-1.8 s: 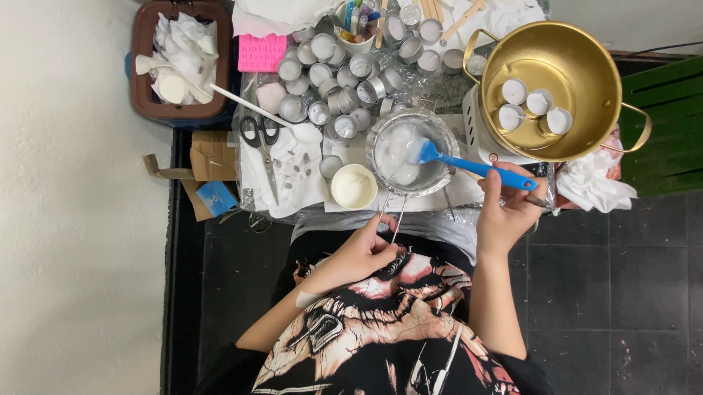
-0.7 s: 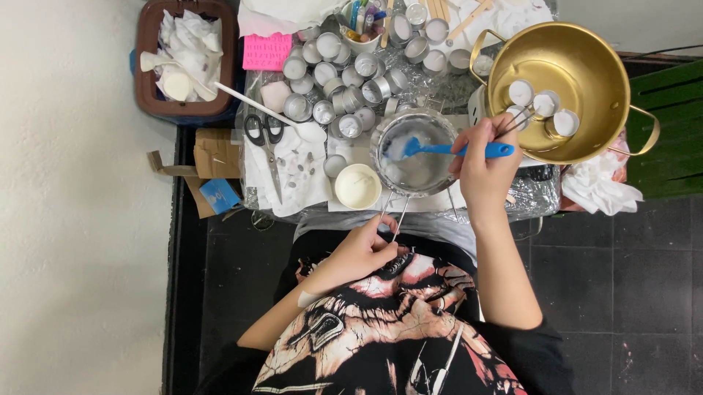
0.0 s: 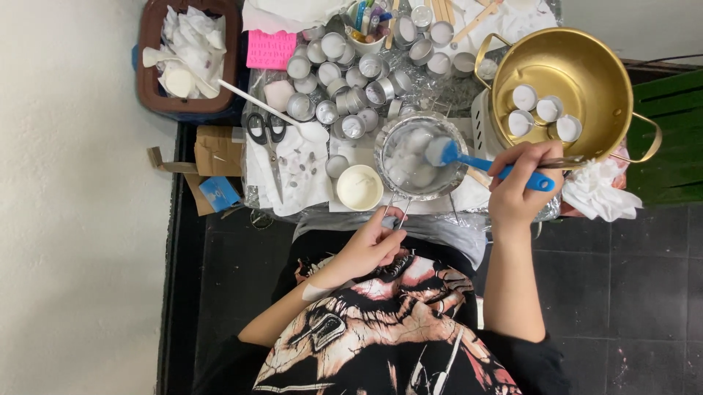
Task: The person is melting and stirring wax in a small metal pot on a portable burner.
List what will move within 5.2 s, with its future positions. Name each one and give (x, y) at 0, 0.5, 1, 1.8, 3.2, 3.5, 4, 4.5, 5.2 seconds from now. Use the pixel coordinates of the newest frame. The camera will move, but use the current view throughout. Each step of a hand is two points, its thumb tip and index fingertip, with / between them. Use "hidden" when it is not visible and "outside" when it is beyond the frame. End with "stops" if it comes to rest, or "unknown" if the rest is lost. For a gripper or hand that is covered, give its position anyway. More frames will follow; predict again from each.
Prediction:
blue silicone spatula: (489, 167) (479, 161) (485, 162) (445, 164) (452, 170) (480, 174) (488, 151) (467, 167) (457, 173)
metal tweezers: (549, 163) (542, 160) (552, 159) (481, 163) (489, 165) (551, 163) (567, 135) (520, 171) (470, 197)
right hand: (535, 145)/(524, 157) (521, 141)/(510, 153) (529, 139)/(516, 151) (449, 145)/(451, 158) (474, 149)/(467, 161) (530, 148)/(512, 159) (541, 122)/(524, 136) (495, 147)/(496, 165) (427, 176)/(463, 176)

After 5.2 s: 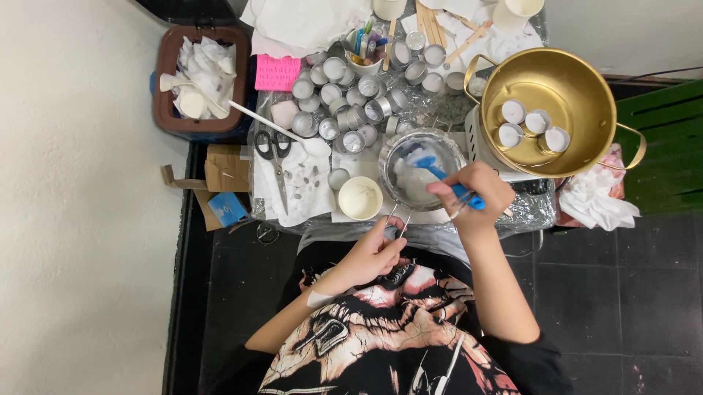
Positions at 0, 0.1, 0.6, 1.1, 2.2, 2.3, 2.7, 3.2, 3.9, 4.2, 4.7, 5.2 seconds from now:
blue silicone spatula: (449, 182) (460, 178) (482, 174) (469, 180) (482, 213) (484, 216) (504, 201) (482, 188) (499, 187) (474, 191) (476, 187) (470, 185)
small steel melting pot: (423, 169) (423, 169) (422, 169) (420, 169) (431, 178) (432, 181) (432, 179) (431, 179) (434, 179) stops
metal tweezers: (462, 204) (475, 201) (519, 160) (510, 168) (536, 204) (543, 212) (582, 204) (524, 176) (565, 183) (522, 188) (527, 180) (513, 176)
right hand: (422, 186)/(456, 185) (436, 181)/(473, 182) (522, 140)/(502, 161) (492, 156)/(497, 170) (529, 195)/(506, 206) (535, 205)/(513, 211) (579, 196)/(543, 203) (513, 167)/(507, 173) (551, 176)/(534, 173) (506, 178)/(498, 179) (512, 171)/(499, 173) (495, 164)/(493, 176)

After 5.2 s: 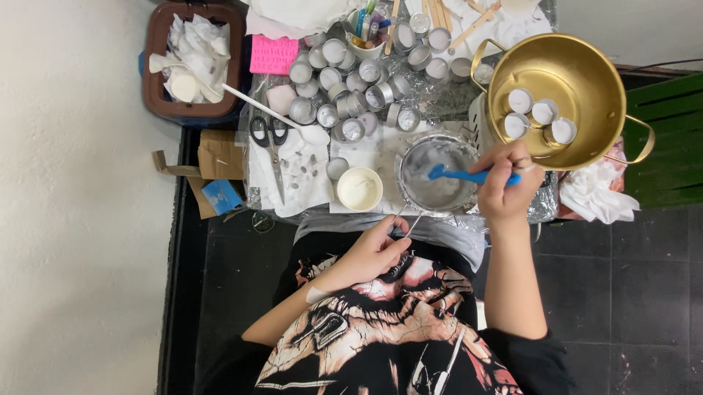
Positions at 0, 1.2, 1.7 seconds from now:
blue silicone spatula: (473, 177) (491, 188) (522, 181)
metal tweezers: (518, 168) (544, 178) (592, 186)
right hand: (500, 156)/(497, 168) (524, 175)/(509, 179) (586, 184)/(563, 172)

